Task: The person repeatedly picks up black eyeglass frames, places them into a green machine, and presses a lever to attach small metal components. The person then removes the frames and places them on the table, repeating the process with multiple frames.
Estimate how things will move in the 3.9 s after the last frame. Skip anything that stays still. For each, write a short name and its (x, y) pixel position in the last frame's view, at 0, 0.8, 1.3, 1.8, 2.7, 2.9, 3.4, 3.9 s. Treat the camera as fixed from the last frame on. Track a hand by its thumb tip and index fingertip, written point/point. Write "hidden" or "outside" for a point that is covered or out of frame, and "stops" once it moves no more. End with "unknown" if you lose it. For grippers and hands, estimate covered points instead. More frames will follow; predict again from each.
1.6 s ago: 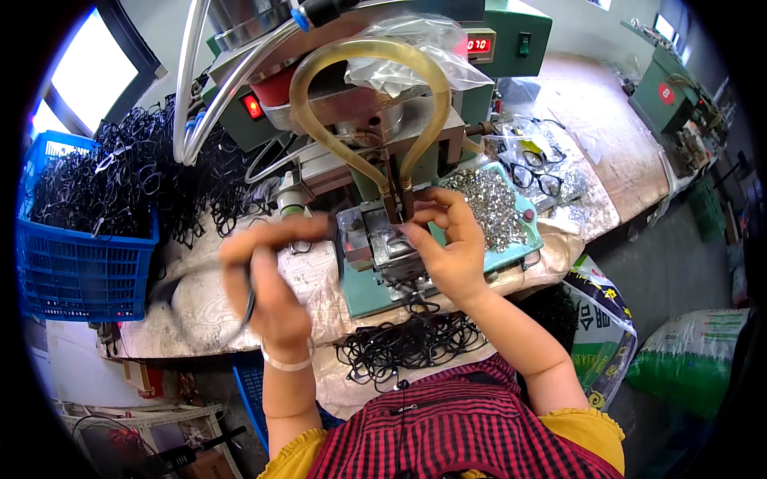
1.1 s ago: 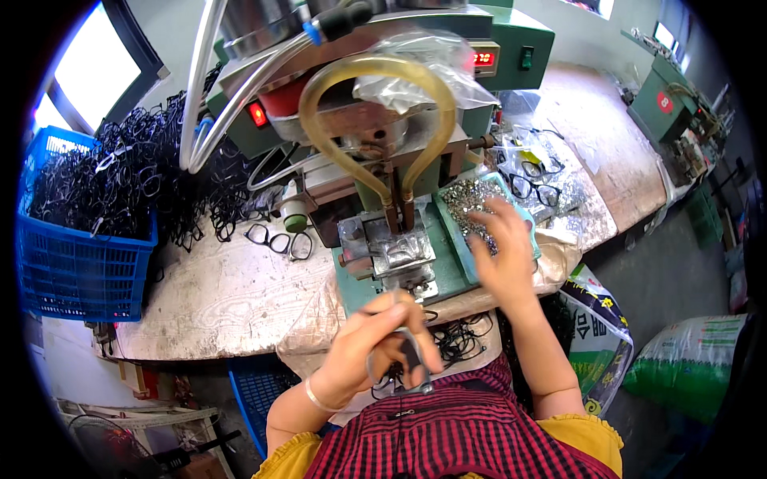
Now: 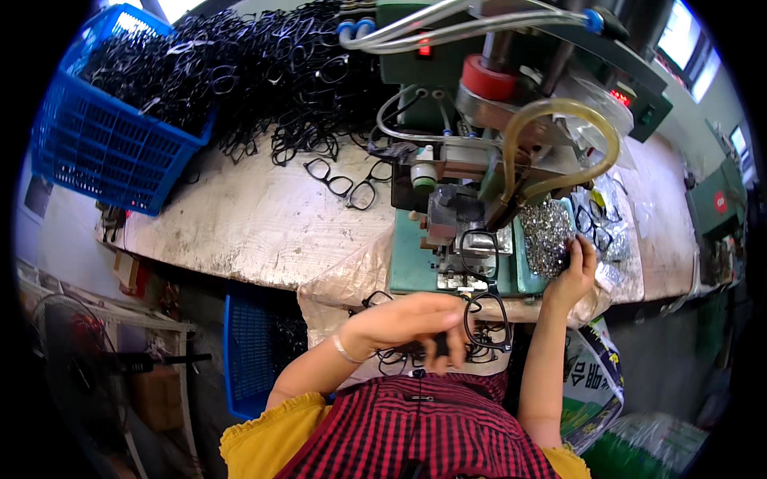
black eyeglass frame: (328, 177) (323, 207) (353, 204) (438, 300) (481, 290) stops
black eyeglass frame: (370, 184) (370, 184) (370, 184) (370, 184) (370, 184) (370, 184) (347, 209) (358, 201)
left hand: (458, 311)/(465, 327) (322, 193)/(319, 196) (331, 202)/(337, 192) (452, 287)/(476, 275) (394, 325)/(397, 304) (347, 172)/(350, 166) (343, 207)/(344, 203) (344, 199)/(349, 193)
right hand: (577, 246)/(579, 237) (569, 274)/(571, 266) (505, 229)/(526, 200) (516, 248)/(525, 215) (571, 252)/(572, 244) (550, 221)/(551, 212) (558, 268)/(560, 261) (505, 226)/(524, 202)

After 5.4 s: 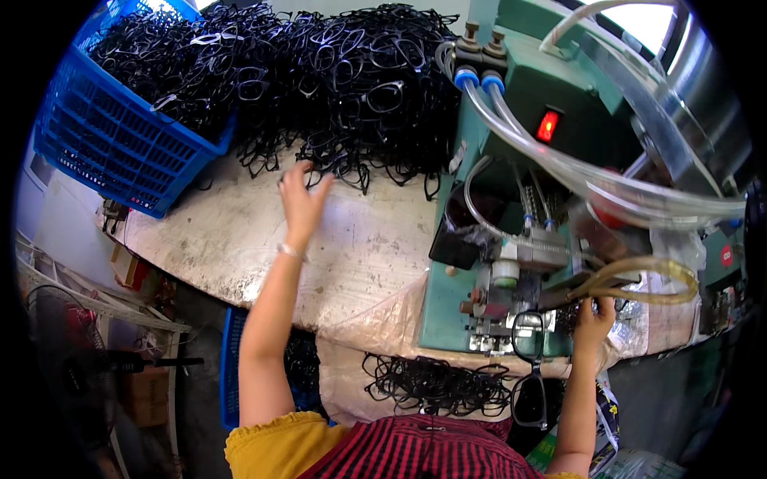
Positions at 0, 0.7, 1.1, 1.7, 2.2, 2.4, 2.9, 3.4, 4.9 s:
bunch of black eyeglass frames: (330, 165) (370, 232) (384, 238) (382, 245) stops
black eyeglass frame: hidden hidden hidden (350, 230) (468, 363) (535, 368) (529, 364) (530, 371) (530, 371)
left hand: (329, 180)/(311, 164) (352, 234)/(356, 214) (364, 260)/(381, 248) (349, 227)/(345, 212) (450, 319)/(471, 327) (528, 353)/(535, 370) (517, 353)/(521, 374) (455, 405)/(459, 384) (510, 354)/(520, 352)
right hand: (586, 296)/(587, 292) (584, 331)/(586, 325) (549, 301)/(570, 277) (573, 341)/(586, 319) (577, 322)/(582, 321) (587, 304)/(589, 299) (573, 292)/(576, 285) (580, 299)/(582, 291) (548, 335)/(563, 295)

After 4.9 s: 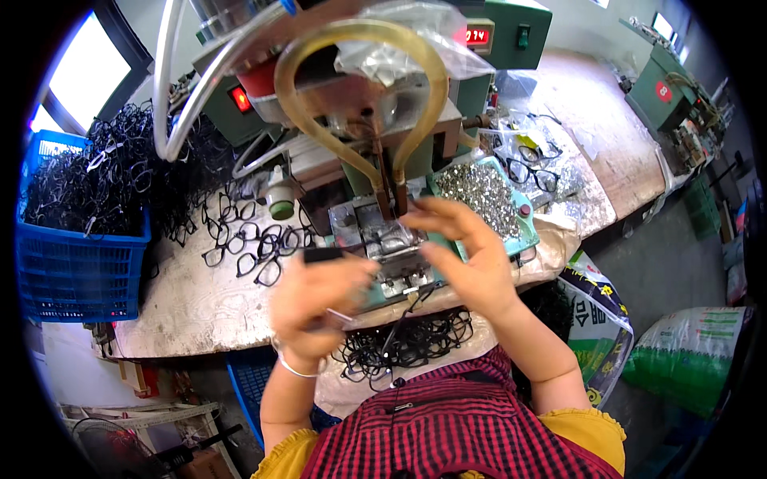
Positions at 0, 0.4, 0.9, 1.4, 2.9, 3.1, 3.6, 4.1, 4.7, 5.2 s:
black eyeglass frame: (336, 309) (408, 287) (409, 292) (409, 292) hidden hidden hidden hidden hidden hidden
black eyeglass frame: hidden (246, 260) (246, 260) (242, 251) (406, 290) stops
black eyeglass frame: hidden hidden hidden hidden hidden hidden hidden (273, 232) (245, 256) (276, 281)
left hand: (362, 289)/(363, 284) (411, 307)/(418, 294) (364, 329)/(359, 314) (251, 250)/(240, 258) (413, 310)/(420, 294) (410, 305)/(419, 293) (258, 306)/(255, 300) (287, 235)/(285, 232) (230, 251)/(234, 247) (310, 258)/(319, 253)
right hand: (425, 253)/(421, 207) (490, 203)/(491, 200) (504, 208)/(503, 203) (478, 191)/(480, 182) (483, 214)/(485, 199) (481, 216)/(484, 208) (522, 207)/(519, 198) (475, 200)/(472, 191) (414, 222)/(429, 182) (409, 239)/(415, 189)

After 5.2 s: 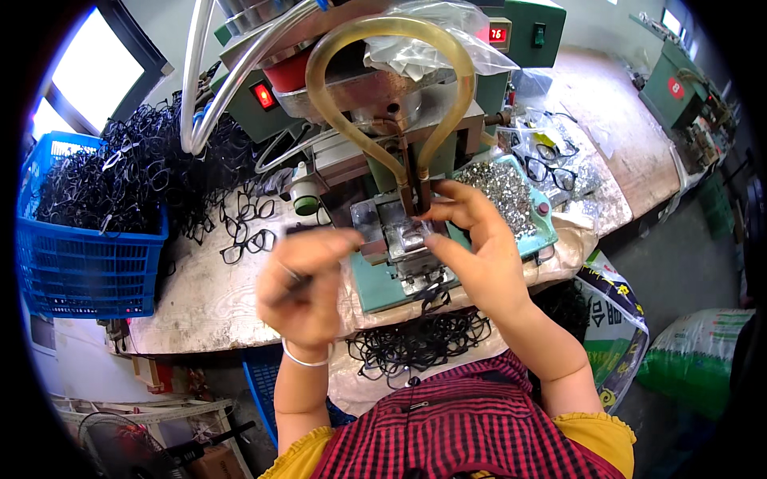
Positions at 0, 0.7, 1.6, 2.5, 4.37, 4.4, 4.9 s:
black eyeglass frame: (297, 278) (436, 287) (435, 294) (435, 294) hidden hidden hidden
black eyeglass frame: (248, 247) (248, 247) (262, 245) (292, 215) (430, 292) stops
black eyeglass frame: hidden (297, 258) (297, 258) hidden (281, 244) (282, 241) (297, 238)
left hand: (333, 255)/(341, 250) (440, 311)/(433, 283) (271, 234)/(274, 240) (265, 226)/(265, 209) (274, 246)/(275, 247) (278, 245)/(279, 245) (300, 244)/(303, 227)
right hand: (430, 237)/(436, 187) (507, 207)/(509, 202) (533, 237)/(534, 229) (417, 227)/(433, 184) (489, 225)/(488, 210) (465, 221)/(465, 203) (421, 223)/(432, 187)

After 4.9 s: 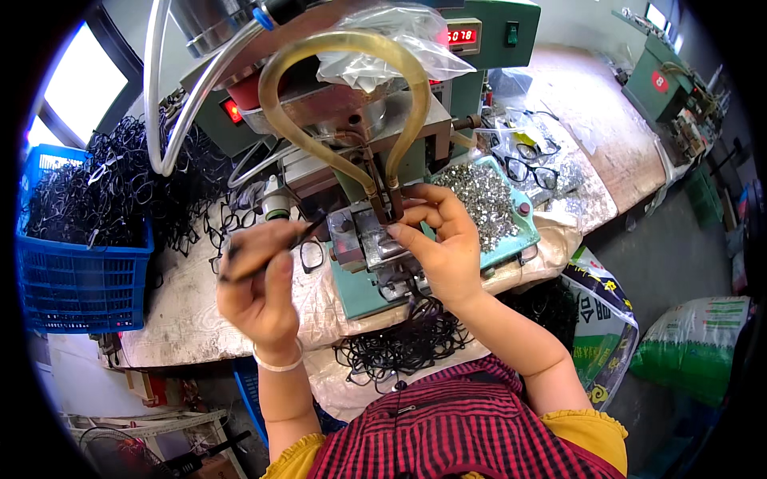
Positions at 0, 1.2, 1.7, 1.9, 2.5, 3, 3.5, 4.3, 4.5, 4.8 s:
black eyeglass frame: (273, 248) (407, 295) (407, 295) (407, 295) (407, 295) hidden hidden hidden hidden hidden
black eyeglass frame: (221, 249) (221, 249) (255, 277) (243, 264) (225, 272) (389, 295) (384, 305) (401, 304) stops
black eyeglass frame: hidden hidden hidden hidden hidden hidden (213, 242) (213, 242) (225, 227) (262, 244)
left hand: (276, 254)/(278, 237) (233, 271)/(228, 257) (271, 283)/(269, 277) (256, 264)/(259, 258) (244, 278)/(259, 256) (411, 310)/(415, 293) (410, 317)/(414, 300) (270, 242)/(267, 239) (244, 221)/(243, 225) (265, 250)/(263, 244)
right hand: (397, 228)/(407, 192) (512, 197)/(511, 189) (526, 230)/(528, 221) (488, 234)/(487, 225) (397, 231)/(408, 190) (465, 219)/(468, 199) (464, 207)/(467, 197) (505, 205)/(504, 197) (472, 199)/(473, 189) (419, 217)/(420, 204)

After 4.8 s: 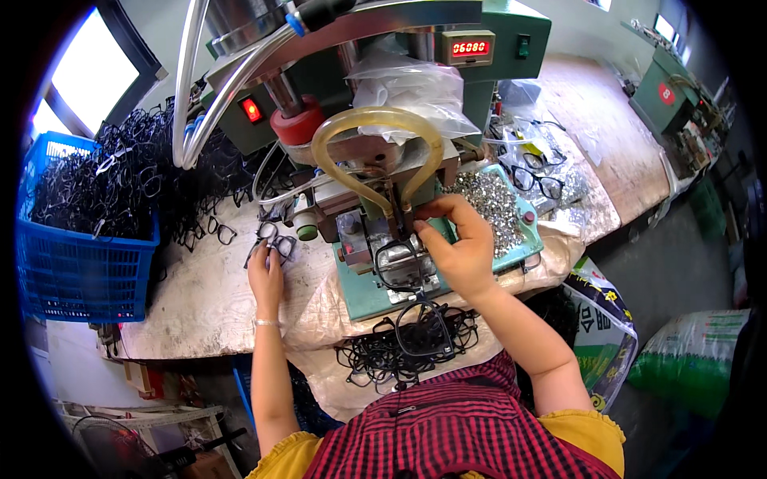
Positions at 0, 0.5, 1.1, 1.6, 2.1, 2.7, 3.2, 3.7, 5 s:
black eyeglass frame: (268, 244) (283, 281) (411, 298) (413, 297) (413, 297) (413, 297) hidden hidden hidden
black eyeglass frame: hidden hidden (263, 257) (263, 257) (239, 246) (265, 274) (411, 292) stops
black eyeglass frame: hidden hidden (284, 256) (284, 256) (284, 256) (284, 256) (284, 256) (284, 256) (275, 275)
left hand: (270, 250)/(268, 245) (311, 269)/(316, 256) (416, 313)/(420, 298) (254, 248)/(247, 242) (246, 242)/(245, 243) (257, 297)/(268, 274) (413, 314)/(419, 300) (364, 310)/(359, 299) (266, 278)/(266, 274)
right hand: (425, 223)/(427, 210) (413, 250)/(418, 211) (466, 216)/(464, 206) (480, 193)/(478, 185) (516, 222)/(514, 213) (407, 234)/(422, 191) (485, 224)/(489, 210) (485, 204)/(488, 198) (414, 229)/(429, 191)

